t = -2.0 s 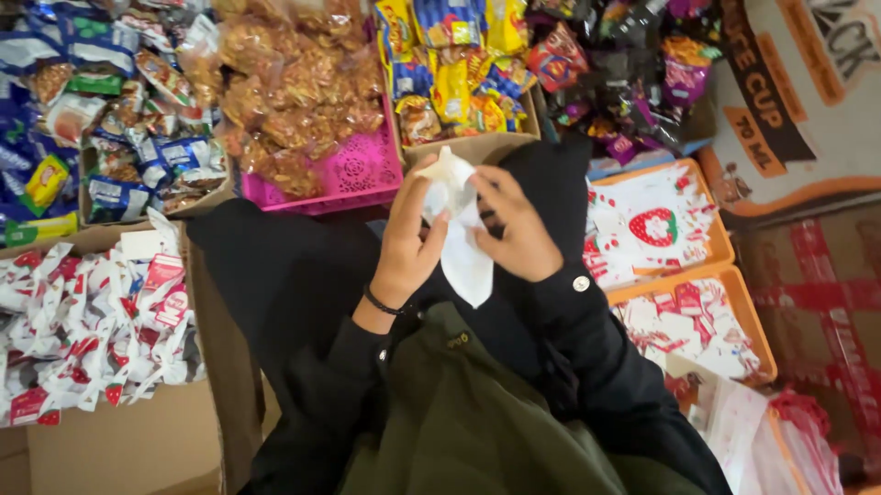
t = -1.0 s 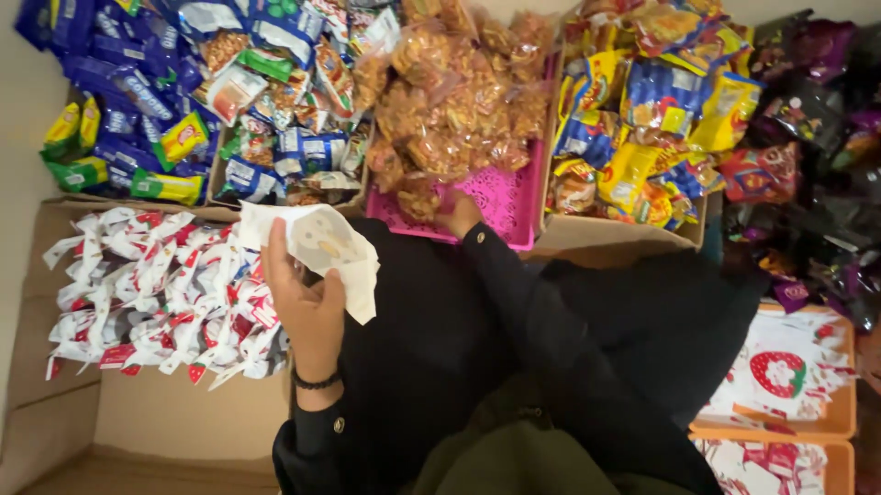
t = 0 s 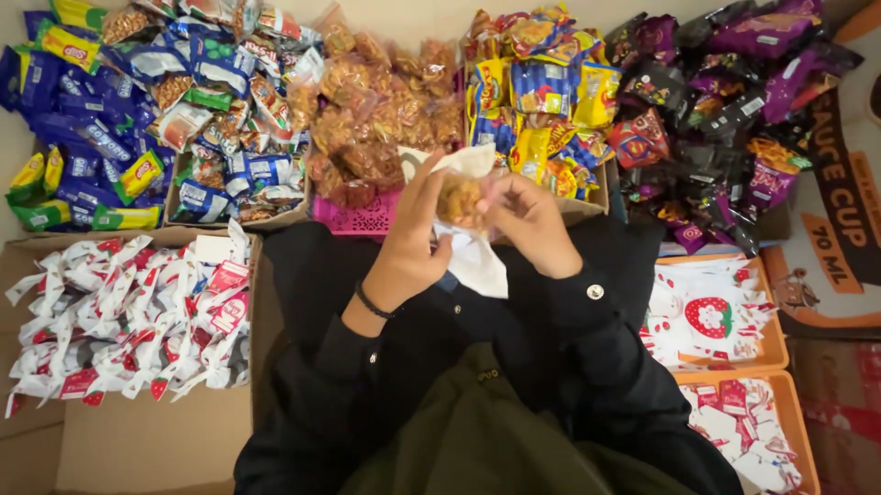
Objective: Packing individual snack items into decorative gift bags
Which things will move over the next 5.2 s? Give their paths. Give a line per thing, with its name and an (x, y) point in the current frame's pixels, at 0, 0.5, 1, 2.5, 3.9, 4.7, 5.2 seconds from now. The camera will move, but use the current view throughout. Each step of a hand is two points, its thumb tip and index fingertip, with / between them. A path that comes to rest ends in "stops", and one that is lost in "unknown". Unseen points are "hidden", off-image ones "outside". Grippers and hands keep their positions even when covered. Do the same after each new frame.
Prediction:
white penguin gift bag: (465, 241) (485, 255) (491, 277) (427, 231) (438, 262) (403, 271) (321, 254)
clear packet of brown crackers: (463, 202) (474, 231) (487, 263) (431, 235) hidden hidden hidden
green and white peanut packet: hidden hidden hidden (275, 190) (419, 263) (389, 281) (331, 247)
left hand: (445, 233)/(449, 166) (462, 245)/(496, 197) (456, 271)/(514, 226) (276, 196)/(262, 187) (430, 278)/(415, 232) (400, 290)/(378, 265) (196, 241)/(178, 227)
right hand: (476, 206)/(485, 196) (473, 256)/(467, 231) (509, 244)/(566, 185) (477, 195)/(466, 212) (450, 257)/(441, 280) (405, 249)/(403, 280) (366, 192)/(359, 210)

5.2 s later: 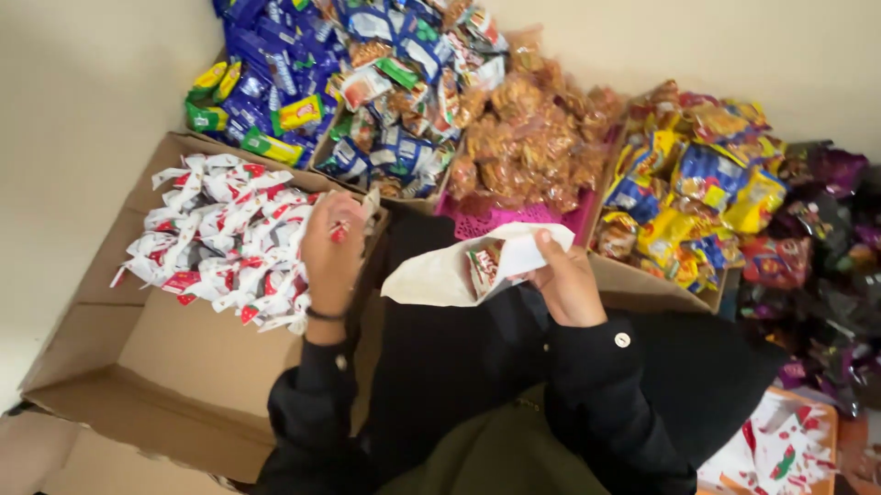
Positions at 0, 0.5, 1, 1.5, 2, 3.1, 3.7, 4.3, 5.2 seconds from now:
white penguin gift bag: (471, 269) (455, 229) (467, 250) (531, 347) (620, 435) (680, 446) (690, 437) (762, 454) (760, 465)
green and white peanut packet: (483, 267) (459, 225) (473, 244) (539, 343) (588, 454) hidden (698, 441) hidden hidden
blue wrapped snack bar: hidden (321, 131) (326, 156) (469, 334) (611, 445) (673, 472) (725, 446) (773, 469) hidden
left hand: (363, 213)/(352, 193) (326, 148)/(325, 124) (304, 148)/(316, 137) (466, 331)/(475, 284) (593, 447)/(594, 452) (672, 475)/(672, 473) (621, 445)/(638, 379) (732, 449)/(737, 416) (776, 460)/(797, 454)
right hand: (540, 231)/(524, 244) (525, 193)/(510, 202) (542, 216)/(526, 223) (609, 310)/(585, 321) (663, 388)/(632, 402) (711, 413)/(685, 423) (797, 451)/(766, 452) outside/(865, 487) (812, 475)/(797, 464)

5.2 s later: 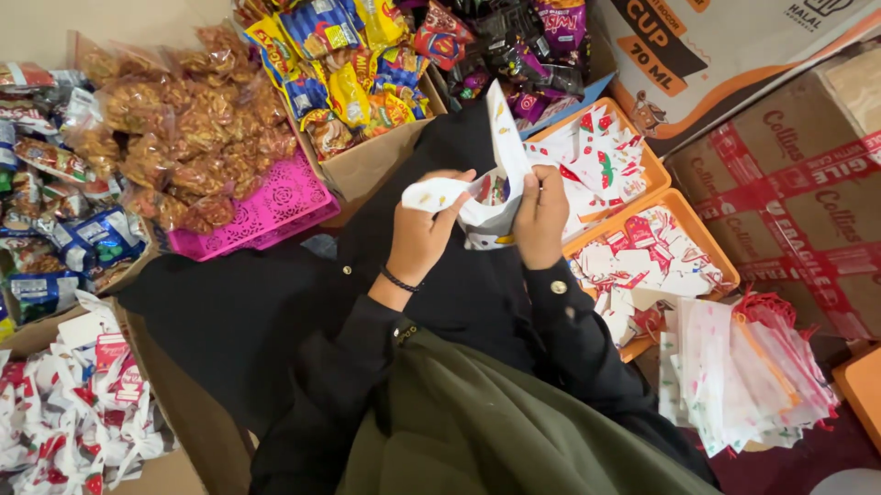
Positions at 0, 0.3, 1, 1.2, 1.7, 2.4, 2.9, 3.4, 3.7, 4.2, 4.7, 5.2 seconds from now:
white penguin gift bag: (486, 203) (475, 213) (482, 225) (489, 226) (497, 229) (484, 245) (468, 245) (472, 240) (472, 236) (497, 236) (492, 239) (483, 233)
small paper gift tag: hidden hidden hidden hidden (621, 254) (648, 196) (561, 164) (562, 161) hidden hidden hidden hidden
left hand: (465, 193)/(474, 174) (425, 171)/(435, 168) (474, 199)/(470, 188) (478, 199)/(476, 191) (491, 202)/(488, 197) (479, 212)/(477, 210) (461, 213)/(457, 209) (460, 221)/(458, 225) (460, 220)/(458, 225) (540, 207)/(535, 181) (517, 237)/(511, 198) (463, 247)/(462, 224)
right hand: (531, 173)/(525, 175) (523, 186)/(515, 190) (606, 224)/(618, 221) (607, 285)/(633, 272) (587, 268)/(608, 261) (647, 213)/(636, 160) (585, 160)/(586, 145) (584, 151)/(589, 127) (570, 171)/(569, 137) (541, 188)/(554, 145) (545, 196)/(557, 159) (541, 190)/(575, 135)

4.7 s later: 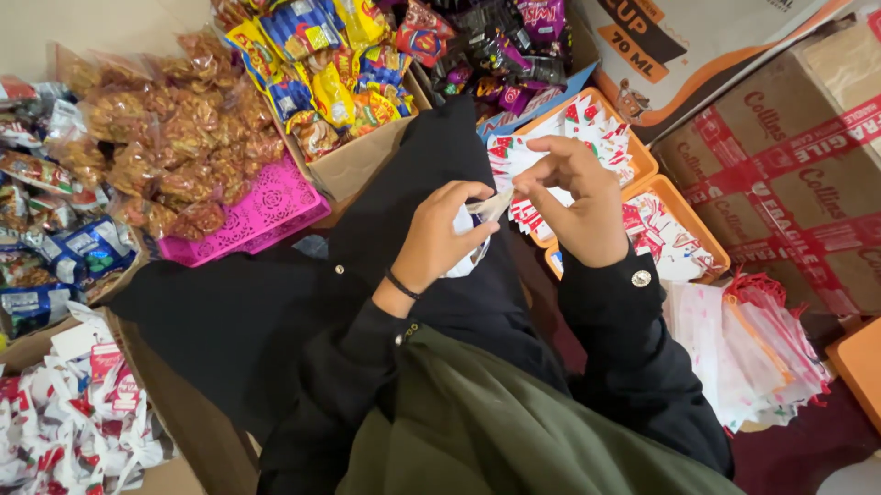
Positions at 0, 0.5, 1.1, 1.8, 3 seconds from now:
white penguin gift bag: (472, 231) (464, 225) (457, 228) (448, 246) (435, 193)
left hand: (498, 228)/(491, 190) (447, 240)/(445, 218) (441, 205)/(439, 189) (435, 200)/(446, 211) (386, 191)/(392, 185)
right hand: (522, 185)/(530, 148) (518, 180)/(547, 123) (489, 178)/(500, 168) (475, 206)/(473, 168) (474, 211)/(476, 202)

